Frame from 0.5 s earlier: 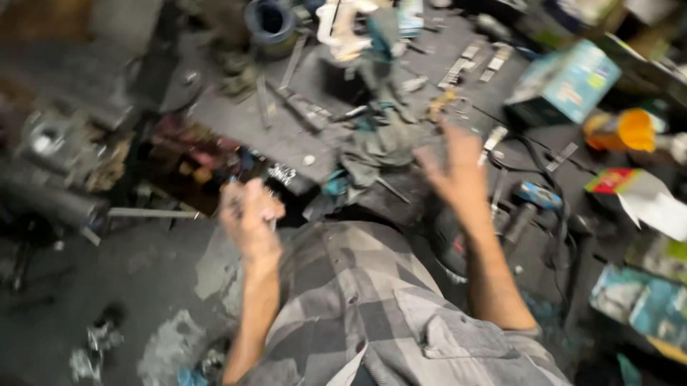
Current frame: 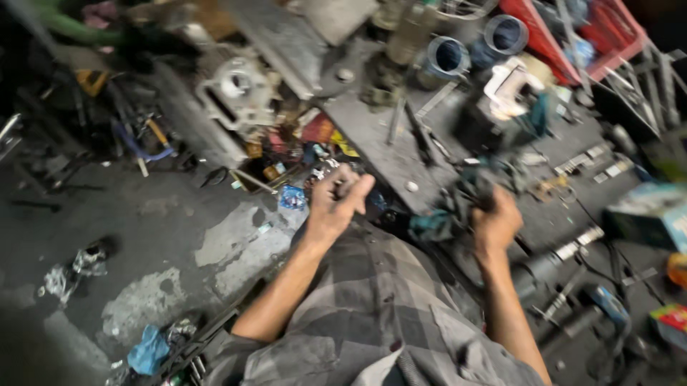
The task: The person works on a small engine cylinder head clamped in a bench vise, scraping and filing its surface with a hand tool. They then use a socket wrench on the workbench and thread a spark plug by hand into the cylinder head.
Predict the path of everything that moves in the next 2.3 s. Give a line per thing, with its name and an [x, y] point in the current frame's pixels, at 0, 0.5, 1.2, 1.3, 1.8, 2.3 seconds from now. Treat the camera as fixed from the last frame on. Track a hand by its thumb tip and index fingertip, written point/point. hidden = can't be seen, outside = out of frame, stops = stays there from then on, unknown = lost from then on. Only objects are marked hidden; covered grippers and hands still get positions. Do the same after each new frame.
grey-green rag: [476, 193] [477, 172] [491, 176] stops
left hand: [370, 179]/[349, 197] [335, 223]/[343, 219] [205, 168]/[207, 164] [210, 173]/[212, 166] [228, 207]/[234, 191] [246, 256]/[249, 240]
right hand: [481, 211]/[486, 193] [440, 171]/[445, 162] [280, 143]/[279, 122] [283, 141]/[283, 119] [279, 134]/[272, 111] [277, 123]/[264, 100]

